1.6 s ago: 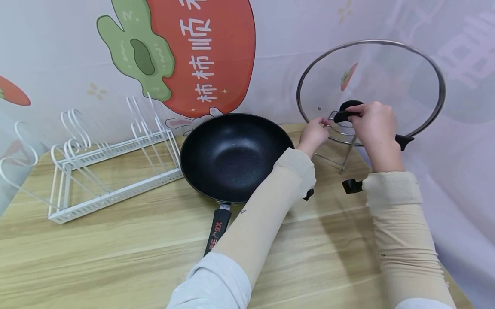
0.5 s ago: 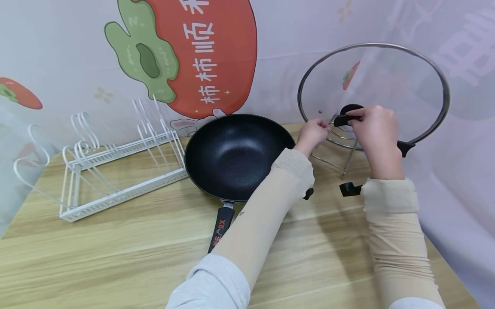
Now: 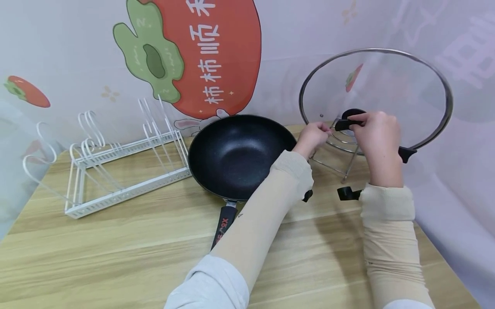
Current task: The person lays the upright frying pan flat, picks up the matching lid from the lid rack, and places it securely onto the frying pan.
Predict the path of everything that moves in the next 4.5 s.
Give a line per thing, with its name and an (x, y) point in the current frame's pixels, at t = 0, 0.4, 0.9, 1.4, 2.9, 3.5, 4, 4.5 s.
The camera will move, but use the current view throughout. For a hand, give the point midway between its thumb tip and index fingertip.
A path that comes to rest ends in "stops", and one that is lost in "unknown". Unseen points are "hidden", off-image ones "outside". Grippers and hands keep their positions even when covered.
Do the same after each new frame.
glass pan lid with black knob: (376, 103) (376, 104) (376, 107) (376, 110) (375, 111) stops
small chrome wire lid rack: (337, 152) (337, 153) (336, 157) (334, 158) (334, 160) (333, 162) stops
left hand: (332, 133) (331, 135) (330, 138) (330, 140) (329, 142) (328, 143) stops
right hand: (354, 120) (353, 122) (352, 125) (351, 127) (350, 129) (350, 131) stops

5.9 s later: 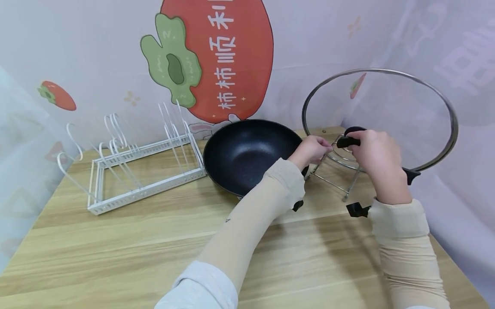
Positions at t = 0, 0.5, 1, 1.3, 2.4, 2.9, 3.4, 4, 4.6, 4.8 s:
glass pan lid with black knob: (379, 122) (380, 121) (384, 118) (388, 115) (407, 100) (415, 93) (411, 82) (402, 78) (393, 74) (390, 72)
left hand: (334, 151) (334, 151) (334, 151) (334, 151) (332, 151) (332, 150) (322, 140) (311, 123) (305, 119) (302, 118)
right hand: (351, 140) (351, 140) (354, 137) (356, 136) (371, 126) (378, 122) (376, 118) (367, 112) (355, 108) (352, 108)

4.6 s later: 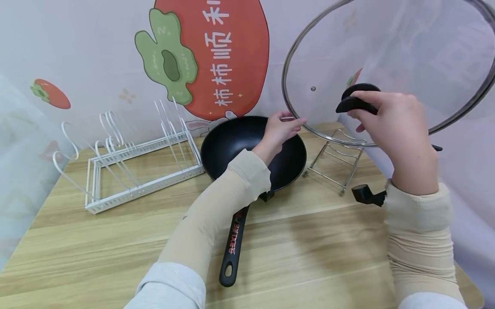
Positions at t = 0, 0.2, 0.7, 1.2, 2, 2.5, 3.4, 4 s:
glass pan lid with black knob: (389, 69) (386, 67) (378, 66) (371, 65) (353, 68) (340, 68) (313, 77) (297, 80)
left hand: (302, 115) (299, 114) (291, 115) (283, 114) (266, 114) (256, 114) (237, 119) (227, 125)
right hand: (352, 104) (348, 104) (341, 103) (337, 104) (324, 107) (317, 105) (300, 108) (288, 113)

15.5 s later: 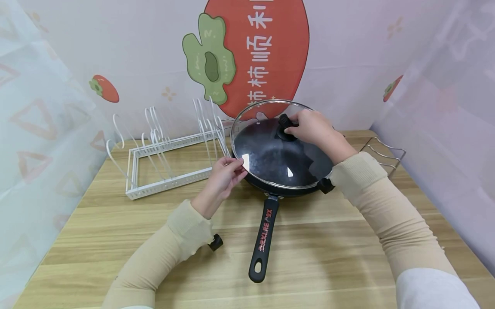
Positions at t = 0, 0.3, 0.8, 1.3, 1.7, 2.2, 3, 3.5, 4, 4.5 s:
glass pan lid with black knob: (284, 143) (284, 145) (283, 149) (282, 151) (282, 151) (283, 152) stops
right hand: (288, 126) (288, 128) (288, 130) (286, 132) (286, 134) (285, 134) (284, 138) stops

